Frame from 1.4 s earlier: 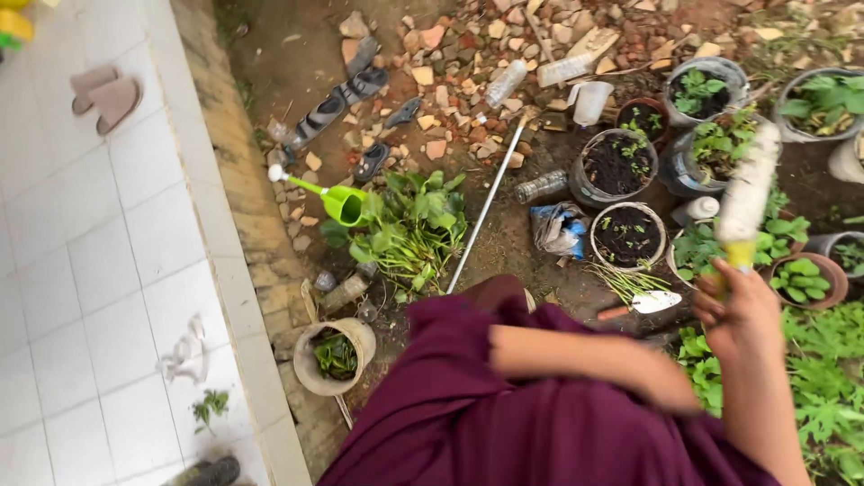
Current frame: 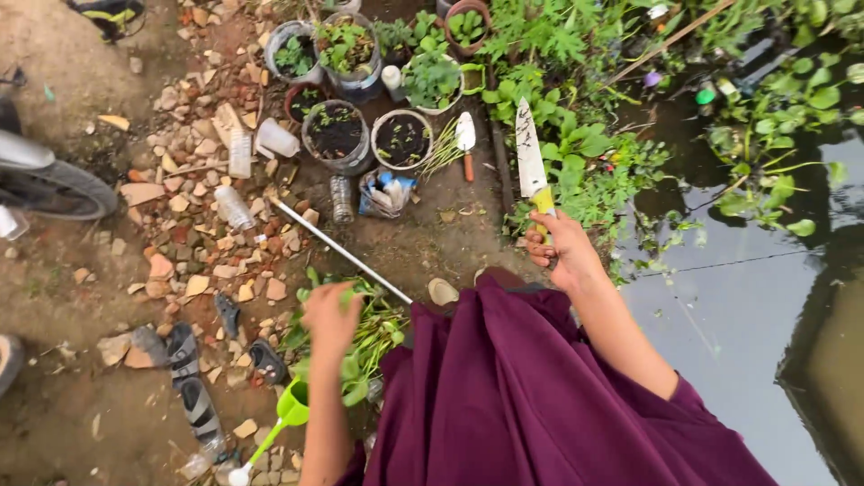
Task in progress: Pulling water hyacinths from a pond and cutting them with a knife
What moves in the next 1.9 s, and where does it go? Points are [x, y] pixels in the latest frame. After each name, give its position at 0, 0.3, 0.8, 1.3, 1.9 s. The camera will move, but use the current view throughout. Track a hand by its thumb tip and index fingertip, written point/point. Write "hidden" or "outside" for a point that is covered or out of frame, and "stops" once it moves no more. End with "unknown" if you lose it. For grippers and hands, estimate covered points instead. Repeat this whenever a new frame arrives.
knife with yellow handle: [533, 169] [567, 171] [637, 203] [654, 203] [546, 188]
left hand: [363, 296]/[355, 284] [365, 318]/[354, 311] [417, 280]/[416, 274] [440, 274]/[433, 267] [424, 456]/[425, 468]
right hand: [530, 213]/[535, 212] [565, 222]/[564, 220] [634, 244]/[622, 250] [664, 246]/[637, 257] [573, 221]/[557, 240]

